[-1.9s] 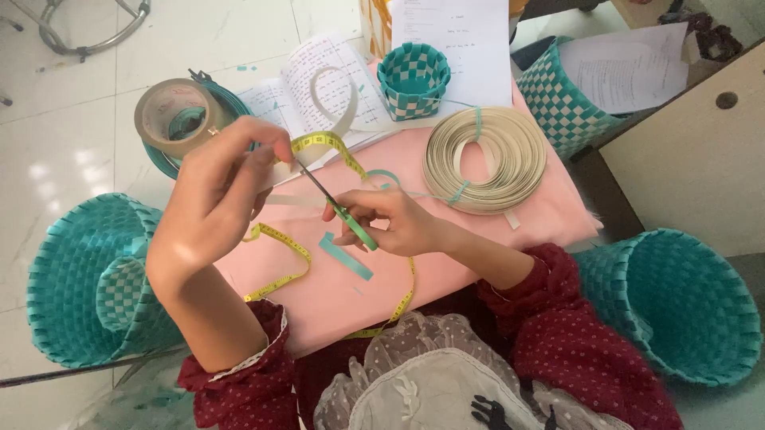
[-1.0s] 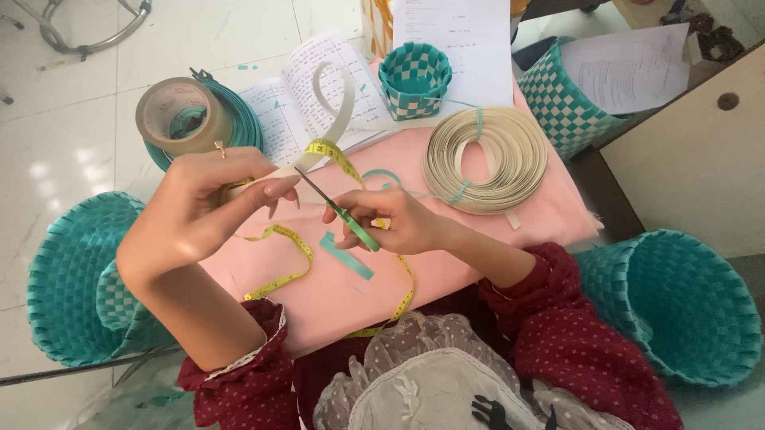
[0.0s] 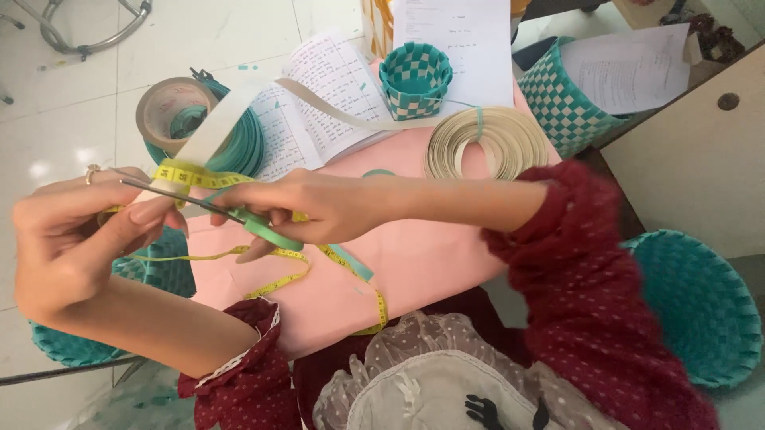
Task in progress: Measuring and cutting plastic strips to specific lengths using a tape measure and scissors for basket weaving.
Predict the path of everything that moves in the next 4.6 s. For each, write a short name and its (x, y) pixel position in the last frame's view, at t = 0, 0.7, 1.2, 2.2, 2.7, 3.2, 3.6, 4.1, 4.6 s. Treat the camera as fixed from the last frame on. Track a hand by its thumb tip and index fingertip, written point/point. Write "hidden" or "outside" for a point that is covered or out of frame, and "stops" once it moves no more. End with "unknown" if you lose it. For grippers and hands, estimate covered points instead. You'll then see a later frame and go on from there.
green-handled scissors: (233, 215) (280, 211) (276, 204) stops
yellow tape measure: (185, 174) (239, 163) (247, 153) stops
cream plastic strip: (155, 197) (207, 185) (224, 173) stops
left hand: (161, 209)/(170, 207) (203, 202)/(219, 205) (214, 184)/(224, 180) (213, 184)/(224, 178) (215, 189)/(228, 184) (209, 188)/(222, 183) stops
right hand: (285, 228)/(216, 210) (308, 230)/(263, 204) (297, 233)/(270, 217) (300, 237)/(269, 210) (296, 235)/(270, 209) (298, 234)/(270, 209) (293, 237)/(271, 208) stops

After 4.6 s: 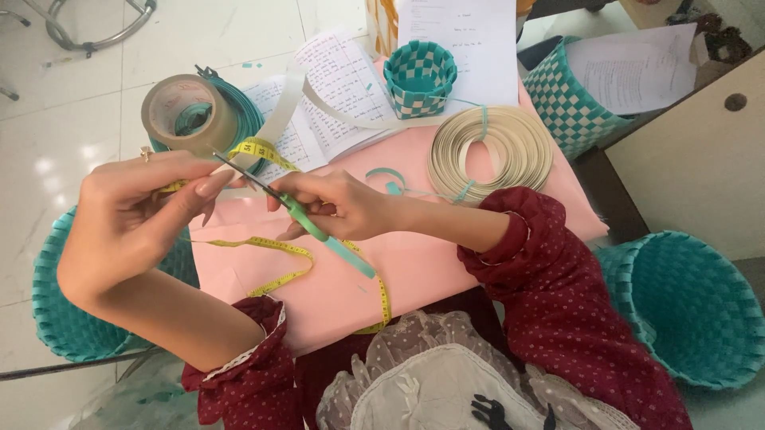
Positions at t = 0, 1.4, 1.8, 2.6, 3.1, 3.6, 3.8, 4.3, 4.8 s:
yellow tape measure: (251, 147) (267, 151) (266, 151) (262, 152) (260, 150) (270, 159) (265, 151) (271, 161) (266, 157)
cream plastic strip: (225, 171) (240, 174) (240, 174) (238, 176) (239, 175) (247, 181) stops
left hand: (214, 186)/(223, 178) (230, 189)/(245, 186) (228, 191)/(244, 185) (225, 190)/(240, 187) (227, 190)/(243, 187) (232, 196)/(250, 195) (231, 190)/(247, 188) (228, 200)/(250, 194) (230, 197)/(250, 192)

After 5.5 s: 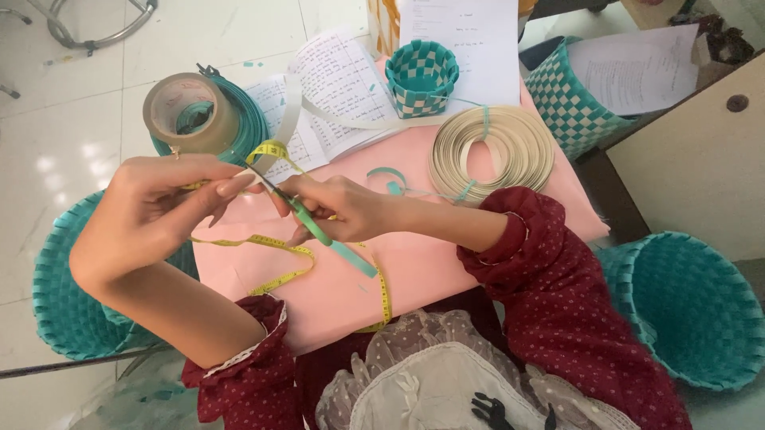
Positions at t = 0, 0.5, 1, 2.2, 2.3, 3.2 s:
green-handled scissors: (289, 201) (292, 201) (294, 201) (368, 121) (412, 82) (535, 13)
yellow tape measure: (269, 148) (277, 152) (290, 175) (325, 148) (350, 189) (350, 189)
cream plastic strip: (247, 174) (253, 179) (253, 180) (313, 178) (319, 168) (334, 85)
left hand: (232, 189)/(250, 186) (237, 194)/(258, 188) (239, 197)/(255, 190) (336, 191)/(335, 156) (335, 208)/(333, 165) (255, 163)/(243, 134)
right hand: (301, 241)/(278, 200) (300, 240)/(279, 202) (300, 244)/(280, 206) (336, 155)/(339, 122) (355, 123)/(373, 94) outside

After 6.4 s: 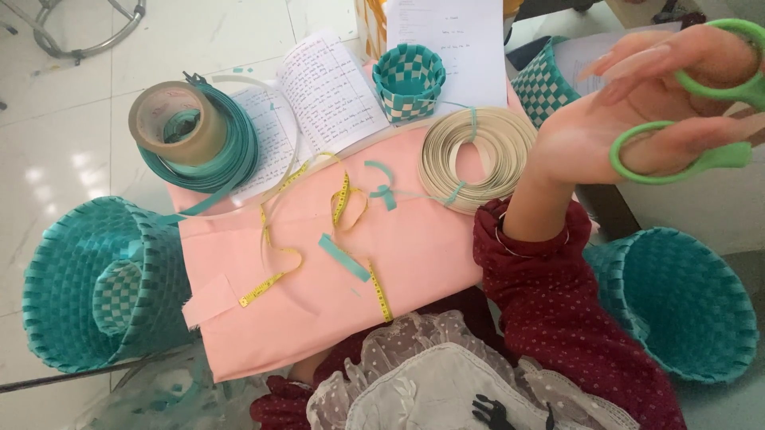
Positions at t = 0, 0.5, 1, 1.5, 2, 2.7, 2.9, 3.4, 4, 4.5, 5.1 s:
green-handled scissors: (711, 119) (629, 77) (362, 246) (394, 252) stops
long cream strip end of the coil: (377, 137) (377, 137) (377, 137) (377, 137) (505, 110) (552, 154) (549, 179) (542, 198) (539, 204) (549, 170) (559, 187)
right hand: (738, 149)/(688, 71) (576, 78)/(602, 10) (378, 247)/(368, 223) (493, 82)/(493, 84) (509, 82)/(502, 85) (557, 148)/(564, 144) (542, 184)/(538, 171) (502, 195)/(553, 160) (501, 202)/(555, 175) (538, 173)/(541, 155) (547, 194)/(586, 177)

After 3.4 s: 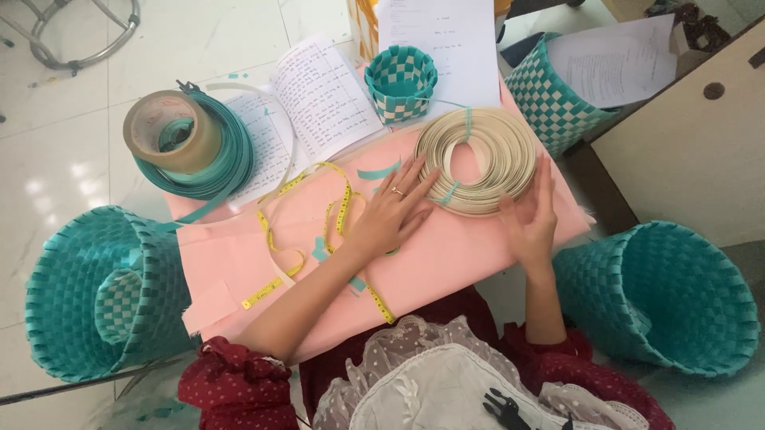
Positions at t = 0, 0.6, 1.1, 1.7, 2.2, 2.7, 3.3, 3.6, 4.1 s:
long cream strip end of the coil: (526, 193) (524, 200) (534, 165) (542, 182) (522, 184) (525, 226) (527, 214) (488, 275) (299, 229)
left hand: (428, 211)/(440, 171) (428, 211)/(438, 171) (427, 211)/(439, 171) (428, 211)/(438, 170) (425, 215)/(438, 168) (495, 167)/(519, 151) (526, 321)/(607, 359) (478, 292)/(509, 223) (148, 231)/(109, 229)
right hand: (496, 191)/(546, 155) (495, 199)/(548, 170) (532, 168)/(535, 150) (541, 189)/(579, 171) (528, 211)/(511, 192) (524, 305)/(504, 295) (528, 216)/(511, 240) (511, 321)/(508, 328) (448, 226)/(442, 230)

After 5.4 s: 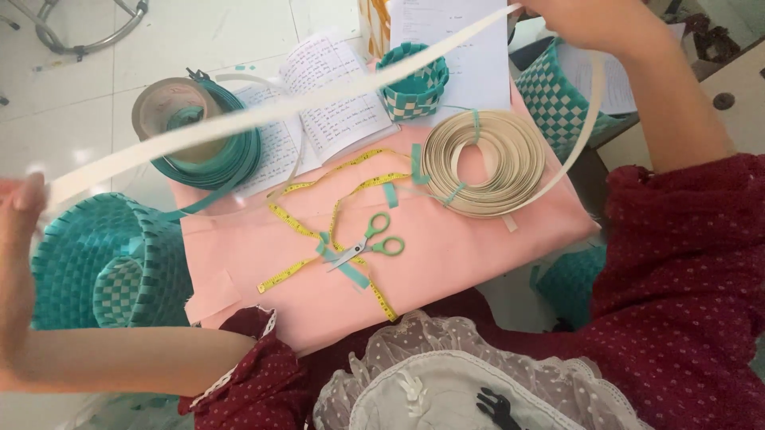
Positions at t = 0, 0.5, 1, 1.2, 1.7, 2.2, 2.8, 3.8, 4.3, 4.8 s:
long cream strip end of the coil: (287, 107) (600, 191) (566, 327) (566, 333) (559, 337) (558, 338) (563, 337) (580, 326) (570, 326) (605, 321)
left hand: (29, 184)/(39, 197) (238, 158)/(215, 109) (414, 181)/(420, 153) (408, 181)/(410, 137) (397, 179)/(391, 140) (395, 181)/(395, 150) (394, 189)/(396, 152) (397, 194)/(400, 159) stops
right hand: (519, 1)/(515, 12) (513, 131)/(510, 128) (441, 159)/(431, 143) (426, 144)/(425, 136) (417, 135)/(442, 129) (539, 100)/(546, 79) (546, 185)/(545, 161) (563, 169)/(588, 127) (575, 142)/(575, 140) (558, 136)/(566, 94)

